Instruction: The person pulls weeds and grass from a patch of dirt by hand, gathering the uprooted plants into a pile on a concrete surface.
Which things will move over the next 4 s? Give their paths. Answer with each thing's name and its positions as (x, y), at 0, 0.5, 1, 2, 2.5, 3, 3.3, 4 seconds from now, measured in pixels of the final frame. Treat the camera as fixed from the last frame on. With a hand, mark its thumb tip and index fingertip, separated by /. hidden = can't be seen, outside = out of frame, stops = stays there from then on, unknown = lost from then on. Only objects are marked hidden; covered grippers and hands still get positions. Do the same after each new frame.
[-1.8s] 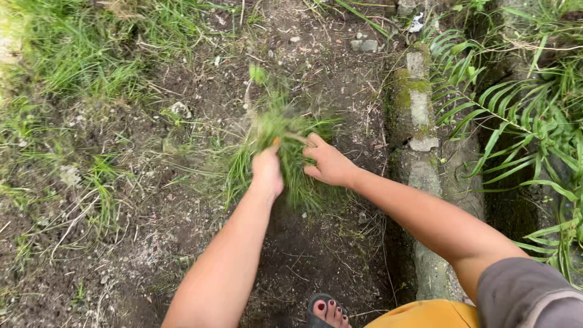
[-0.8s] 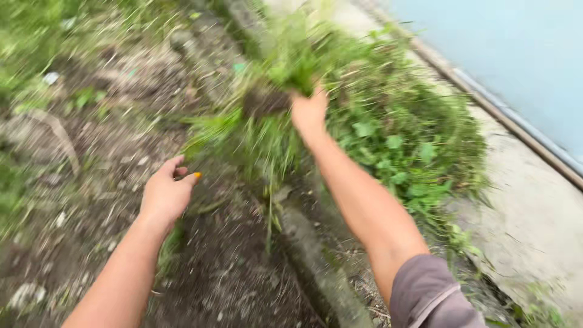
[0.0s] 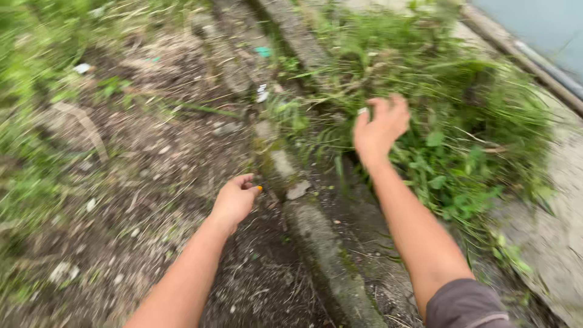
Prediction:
left hand: (257, 189)/(249, 177) outside outside outside outside outside outside outside
right hand: (362, 115)/(369, 106) (125, 232)/(110, 227) outside outside outside outside outside outside

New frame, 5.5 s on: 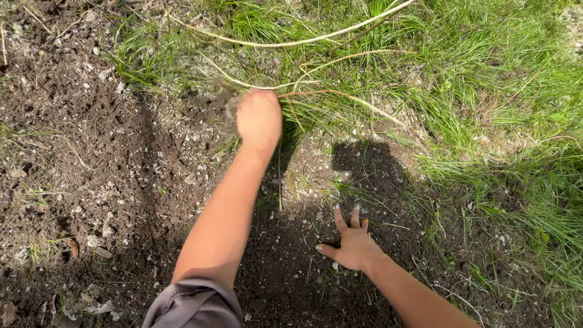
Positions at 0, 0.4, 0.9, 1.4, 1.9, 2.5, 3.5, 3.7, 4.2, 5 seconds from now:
bunch of grass with long pale stems: (281, 109) (319, 99) (321, 85) (316, 96) (287, 111) (275, 111) (522, 235) outside outside outside
left hand: (264, 97)/(262, 104) (328, 62)/(320, 44) (317, 67)/(319, 66) (305, 90)/(310, 82) (284, 101)/(277, 94) (269, 94)/(267, 96) (548, 202)/(562, 190) outside outside outside
right hand: (317, 248)/(338, 206) (303, 230)/(333, 201) (297, 226)/(325, 201) (297, 227)/(324, 199) (314, 218)/(330, 190) (306, 214)/(323, 185) outside outside outside outside

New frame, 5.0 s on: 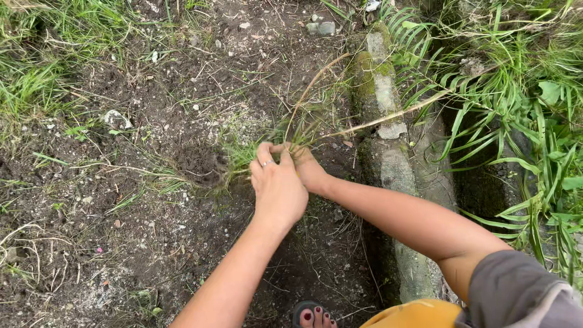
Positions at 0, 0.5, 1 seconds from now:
bunch of grass with long pale stems: (257, 159) (274, 140) (292, 107)
left hand: (291, 183)/(282, 153) (243, 177)/(245, 155) (232, 197)/(230, 181)
right hand: (277, 163)/(271, 156) (279, 130)/(283, 131) (313, 103)/(313, 98)

